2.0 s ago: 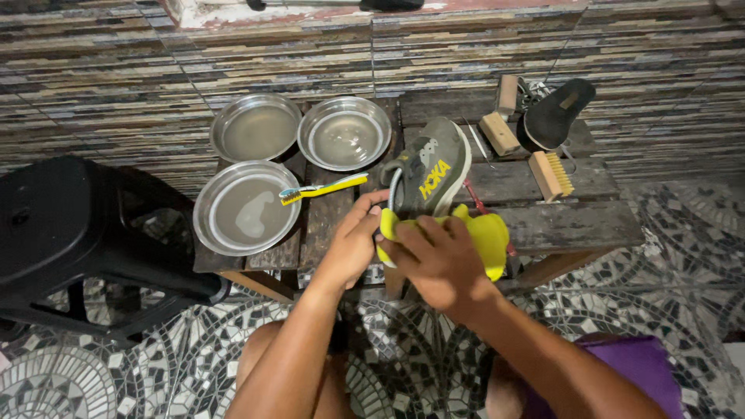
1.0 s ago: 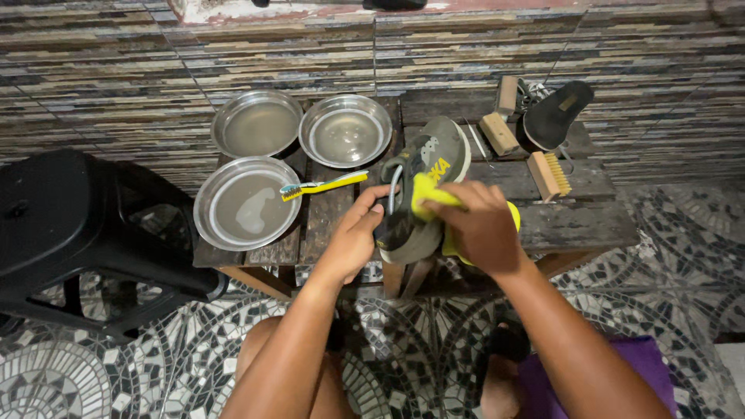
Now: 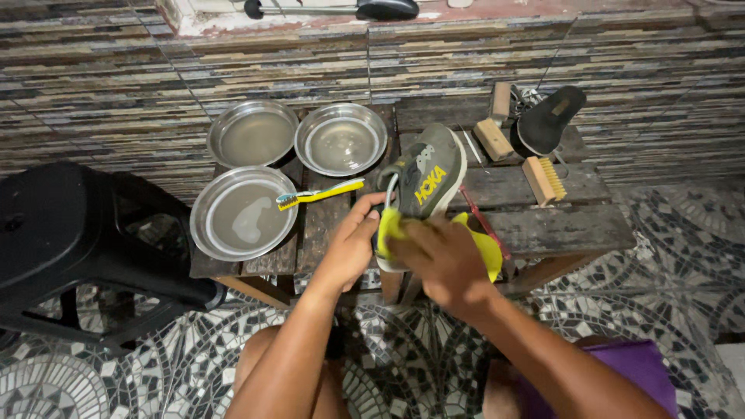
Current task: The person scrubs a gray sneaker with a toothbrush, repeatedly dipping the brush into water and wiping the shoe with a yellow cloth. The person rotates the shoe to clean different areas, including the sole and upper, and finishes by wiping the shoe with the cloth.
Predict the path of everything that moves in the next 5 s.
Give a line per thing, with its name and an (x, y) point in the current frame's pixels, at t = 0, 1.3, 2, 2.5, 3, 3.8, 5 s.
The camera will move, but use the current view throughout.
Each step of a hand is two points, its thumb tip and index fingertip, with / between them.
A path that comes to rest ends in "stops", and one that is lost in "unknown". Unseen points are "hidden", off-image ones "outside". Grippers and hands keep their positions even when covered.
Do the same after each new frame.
gray HOKA sneaker: (423, 190) (423, 192) (416, 192) (421, 195) (412, 195) (434, 188) (431, 231)
yellow cloth: (475, 244) (453, 221) (454, 232) (535, 243) (553, 232) (562, 217) (562, 217)
left hand: (372, 215)/(394, 194) (379, 214)/(400, 197) (374, 211)/(396, 197) (394, 216)/(390, 214) (373, 211)/(373, 209) (380, 230)/(378, 228) (412, 162)/(426, 163)
right hand: (406, 248)/(386, 241) (426, 216)/(414, 202) (426, 246)/(416, 250) (525, 198)/(506, 182) (489, 197)/(498, 188) (465, 223)/(502, 135) (423, 299)/(475, 273)

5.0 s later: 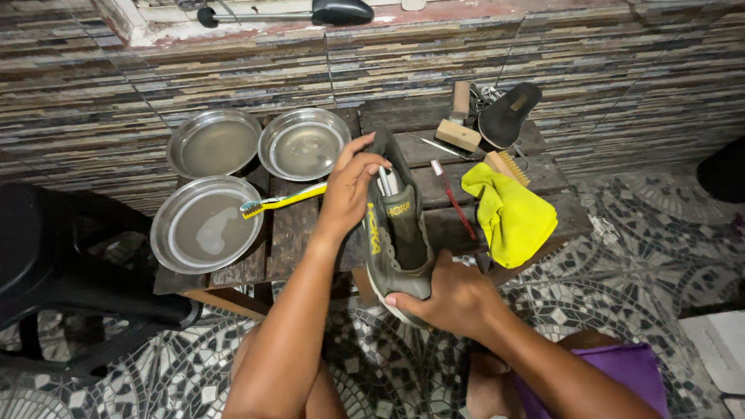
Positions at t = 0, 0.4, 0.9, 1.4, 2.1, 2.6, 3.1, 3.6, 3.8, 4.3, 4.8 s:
gray HOKA sneaker: (397, 230) (400, 226) (401, 228) (397, 229) (402, 231) (402, 230) (408, 230) (409, 234) (410, 233) (394, 228) (377, 233)
red toothbrush: (454, 201) (454, 201) (454, 201) (454, 201) (454, 201) (454, 201) (454, 201) (454, 201) (454, 201) (424, 161) (255, 98)
left hand: (373, 163)/(387, 163) (385, 168)/(403, 160) (394, 193)/(388, 175) (387, 187)/(403, 181) (373, 201)/(385, 184) (373, 198)/(381, 195) (387, 194)/(383, 203) (384, 229)/(389, 205) (385, 222)/(388, 198) (377, 191)/(366, 171) (302, 189)/(287, 163)
right hand: (394, 298)/(444, 269) (385, 287)/(440, 254) (386, 248)/(397, 175) (404, 203)/(404, 199) (439, 211)/(425, 193) (434, 210)/(423, 202) (435, 200)/(425, 199) (440, 209)/(424, 206) (433, 203)/(422, 193) (451, 212)/(459, 211) (411, 157)/(402, 141)

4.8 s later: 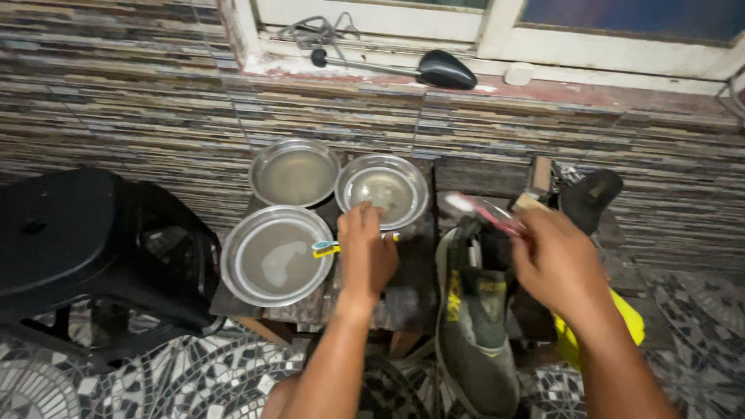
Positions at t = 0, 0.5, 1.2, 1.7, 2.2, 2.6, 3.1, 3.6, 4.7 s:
red toothbrush: (491, 214) (409, 183) (417, 187) (431, 166) (433, 180) (434, 182) (433, 190) (432, 187) (425, 177)
left hand: (389, 238)/(382, 212) (392, 233)/(378, 213) (404, 236)/(381, 208) (401, 234)/(378, 204) (403, 234)/(378, 204) (403, 233)/(378, 203) (404, 229)/(378, 199) stops
right hand: (520, 241)/(513, 222) (422, 186)/(424, 187) (424, 184)/(426, 184) (442, 170)/(448, 173) (441, 189)/(450, 199) (444, 191)/(452, 201) (446, 193)/(448, 201) (442, 197)/(452, 209) (436, 197)/(438, 211)

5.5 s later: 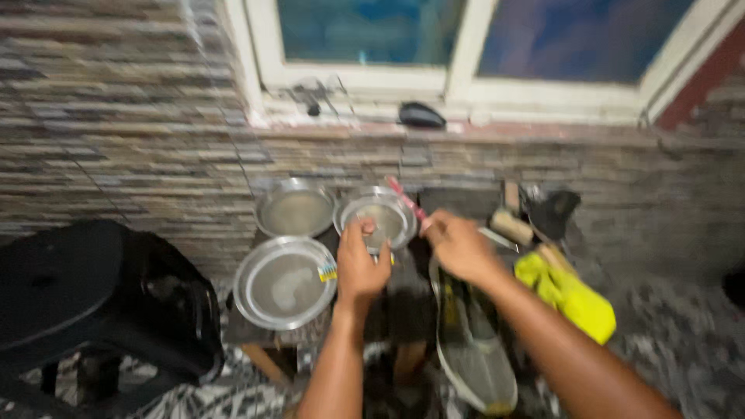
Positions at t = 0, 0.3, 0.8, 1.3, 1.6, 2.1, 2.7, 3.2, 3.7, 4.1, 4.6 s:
gray HOKA sneaker: (473, 332) (473, 332) (488, 290) (496, 309) (486, 309) (502, 305) (490, 307) (488, 308) stops
red toothbrush: (414, 208) (480, 217) (526, 253) (530, 265) (533, 270) (530, 273) (513, 292) (530, 271) (523, 271) (508, 281) (520, 273)
left hand: (387, 243)/(372, 225) (409, 240)/(403, 225) (448, 255)/(455, 256) (470, 265)/(457, 278) (470, 266)/(457, 275) (478, 336)/(489, 258) (471, 278)/(478, 267) stops
right hand: (428, 227)/(424, 233) (512, 241)/(504, 218) (556, 247)/(548, 240) (555, 256)/(552, 251) (558, 259)/(553, 257) (537, 270)/(551, 258) (514, 291)/(524, 282) (534, 266)/(547, 260) (520, 263)/(531, 265) (504, 280)/(502, 291) (516, 266)/(526, 269)

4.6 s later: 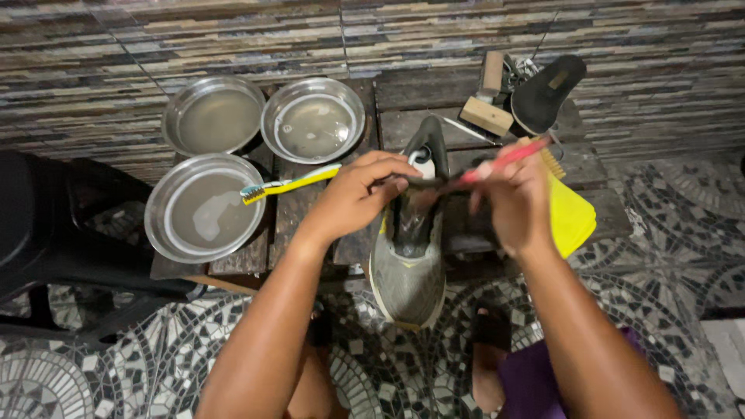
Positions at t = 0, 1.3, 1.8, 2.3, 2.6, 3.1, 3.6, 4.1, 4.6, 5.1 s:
red toothbrush: (480, 173) (466, 190) (461, 196) (462, 197) (452, 207) (446, 194) (463, 184) (449, 209) (451, 198) (478, 170)
left hand: (409, 184)/(420, 173) (419, 197)/(419, 170) (419, 199)/(420, 172) (418, 196)/(420, 172) (420, 192)/(422, 170) (403, 188)/(417, 165) (405, 190)/(419, 166) (403, 192)/(417, 168) (400, 192)/(417, 167) (391, 193)/(418, 169)
right hand: (474, 165)/(486, 167) (467, 190)/(472, 174) (458, 196)/(468, 175) (460, 196)/(459, 211) (442, 207)/(452, 198) (439, 193)/(441, 204) (465, 179)/(483, 162) (439, 206)/(445, 207) (445, 195)/(447, 210) (479, 165)/(497, 152)

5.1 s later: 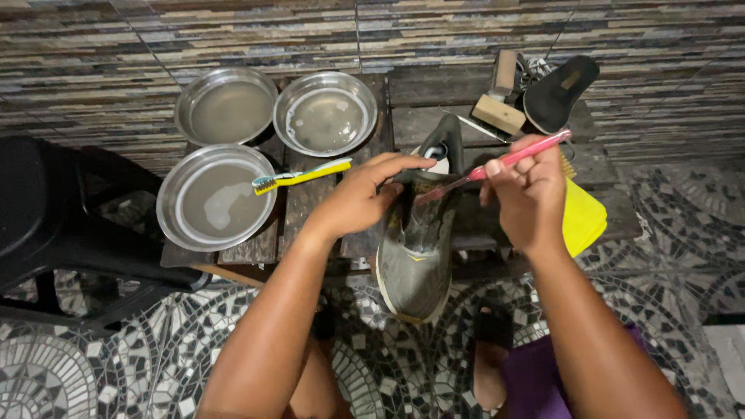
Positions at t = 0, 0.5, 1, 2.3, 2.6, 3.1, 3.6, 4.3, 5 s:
red toothbrush: (491, 168) (476, 187) (473, 200) (474, 179) (482, 179) (468, 198) (467, 189) (498, 161) (480, 183)
left hand: (404, 188)/(433, 164) (403, 187)/(419, 158) (403, 187)/(410, 163) (406, 187)/(412, 169) (404, 186)/(410, 168) (403, 187)/(408, 168) (403, 188)/(412, 169) (404, 187)/(413, 170) (402, 186)/(414, 162)
right hand: (492, 163)/(511, 150) (480, 184)/(487, 168) (473, 200)/(481, 179) (473, 174)/(489, 159) (482, 173)/(494, 158) (460, 192)/(460, 200) (462, 190)/(475, 177) (502, 154)/(523, 144) (481, 176)/(496, 163)

